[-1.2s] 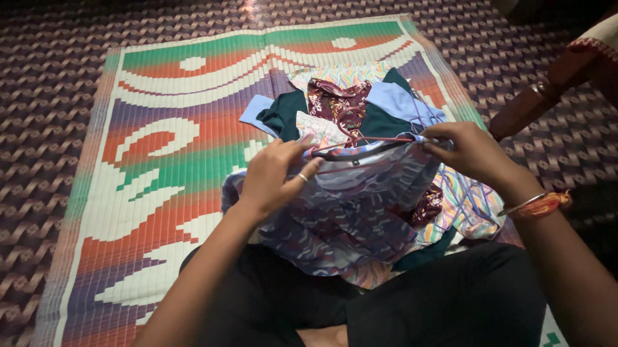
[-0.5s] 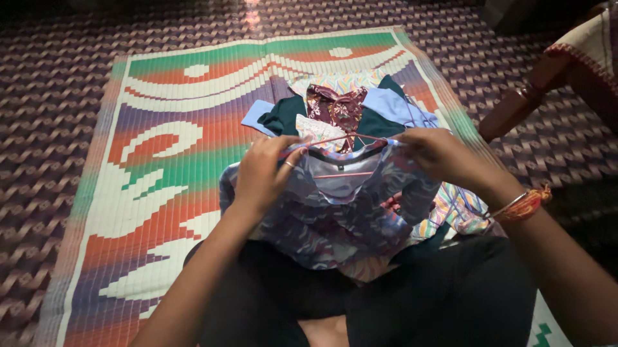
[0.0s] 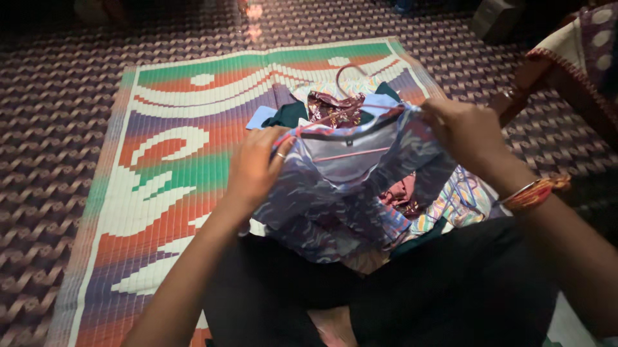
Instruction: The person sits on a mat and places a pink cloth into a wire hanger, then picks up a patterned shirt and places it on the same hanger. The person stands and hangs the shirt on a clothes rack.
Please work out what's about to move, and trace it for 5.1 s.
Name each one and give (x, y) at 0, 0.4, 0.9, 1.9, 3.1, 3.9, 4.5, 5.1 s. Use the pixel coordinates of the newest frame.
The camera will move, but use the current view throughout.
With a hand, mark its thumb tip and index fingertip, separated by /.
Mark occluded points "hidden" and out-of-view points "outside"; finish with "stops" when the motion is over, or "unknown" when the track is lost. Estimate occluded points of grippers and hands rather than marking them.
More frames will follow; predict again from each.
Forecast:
blue zigzag-patterned shirt on a pink wire hanger: (338, 198) (361, 158) (371, 94) outside outside outside outside outside
left hand: (294, 140)/(288, 132) (295, 62)/(293, 60) outside outside unknown
right hand: (425, 118)/(422, 109) (462, 53)/(465, 50) outside outside unknown

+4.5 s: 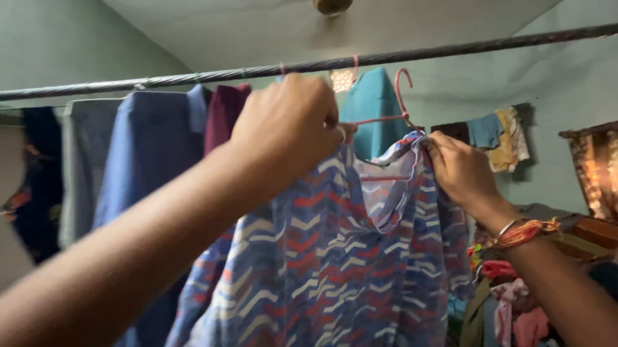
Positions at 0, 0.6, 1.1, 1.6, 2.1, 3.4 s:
blue zigzag-patterned shirt on a pink wire hanger: (343, 255) (429, 220) (429, 200) (440, 163) (448, 171) (459, 143)
left hand: (342, 136)/(326, 135) (431, 80)/(438, 80) (433, 80)/(441, 72) (433, 27)/(436, 26) (451, 39)/(444, 37) (387, 17)/(377, 36)
right hand: (429, 144)/(428, 142) (468, 111)/(463, 110) (433, 95)/(448, 82) (474, 100)/(478, 93) (497, 75)/(491, 63) (463, 23)/(463, 10)

